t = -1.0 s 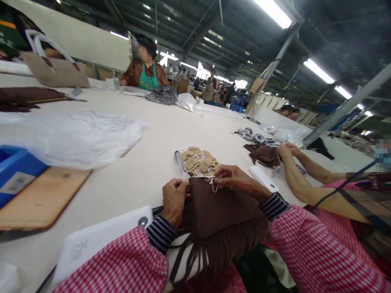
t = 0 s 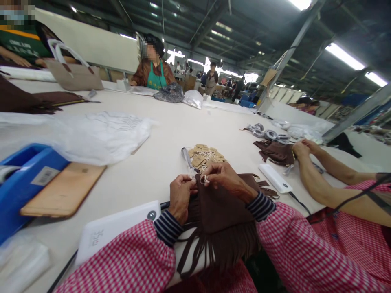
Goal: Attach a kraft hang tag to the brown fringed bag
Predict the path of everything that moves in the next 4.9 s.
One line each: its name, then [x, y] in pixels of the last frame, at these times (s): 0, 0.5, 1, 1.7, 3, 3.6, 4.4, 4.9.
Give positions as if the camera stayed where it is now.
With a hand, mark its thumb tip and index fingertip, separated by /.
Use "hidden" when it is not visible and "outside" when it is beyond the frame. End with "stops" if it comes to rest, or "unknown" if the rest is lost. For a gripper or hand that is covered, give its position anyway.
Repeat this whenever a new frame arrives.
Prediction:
brown fringed bag: [225, 212] [222, 209] [222, 209] [221, 211] [219, 203] [216, 208] [219, 206] [222, 206]
kraft hang tag: hidden hidden hidden hidden hidden [191, 179] [191, 181] [196, 165]
left hand: [197, 180]/[193, 180] [197, 179]/[192, 178] [199, 177]/[193, 177] [197, 179]/[193, 175] [191, 178]/[195, 183] [189, 168]/[189, 166] [195, 171]/[193, 175] [186, 164]/[186, 167]
right hand: [206, 178]/[205, 179] [199, 175]/[199, 178] [204, 176]/[204, 177] [203, 176]/[201, 179] [199, 178]/[197, 180] [194, 172]/[193, 175] [199, 169]/[197, 170] [216, 170]/[213, 169]

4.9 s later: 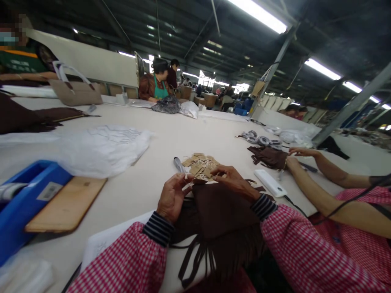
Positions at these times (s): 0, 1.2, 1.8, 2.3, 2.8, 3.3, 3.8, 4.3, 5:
kraft hang tag: [194, 174] [189, 182] [176, 178] [167, 187] hidden hidden hidden hidden [153, 201]
left hand: [185, 174]/[185, 176] [189, 181]/[194, 174] [173, 176]/[168, 167] [154, 172]/[147, 166] [181, 181]/[183, 182] [182, 192]/[181, 190] [168, 194]/[170, 195] [162, 191]/[167, 190] [202, 198]/[211, 189]
right hand: [213, 178]/[211, 176] [192, 182]/[191, 182] [201, 184]/[202, 186] [221, 201]/[218, 201] [220, 200]/[219, 201] [221, 200]/[220, 201] [221, 200]/[219, 200] [220, 200]/[219, 200] [216, 198]/[218, 198]

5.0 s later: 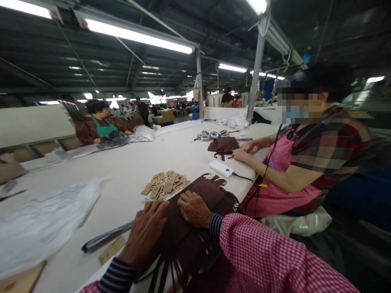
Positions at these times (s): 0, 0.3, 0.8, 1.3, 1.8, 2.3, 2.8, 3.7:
brown fringed bag: [224, 146] [224, 146] [224, 146] [224, 146] [224, 146] [165, 176] [160, 149] [195, 198]
left hand: [161, 217]/[168, 204] [179, 215]/[177, 202] [179, 218]/[182, 211] [177, 215]/[178, 211] [183, 220]/[181, 211] [189, 216]/[182, 214] [184, 213]/[182, 212] unknown
right hand: [178, 208]/[180, 208] [180, 209]/[181, 207] [181, 209]/[182, 209] [183, 208]/[181, 209] [192, 184]/[188, 184] [173, 170]/[163, 166] [154, 141]/[155, 141] [171, 187]/[173, 174]

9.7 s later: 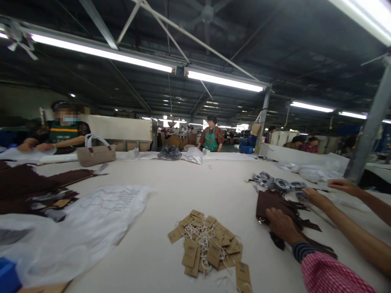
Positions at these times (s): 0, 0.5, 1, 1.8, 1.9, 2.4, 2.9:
brown fringed bag: hidden hidden [288, 218] [318, 251] stops

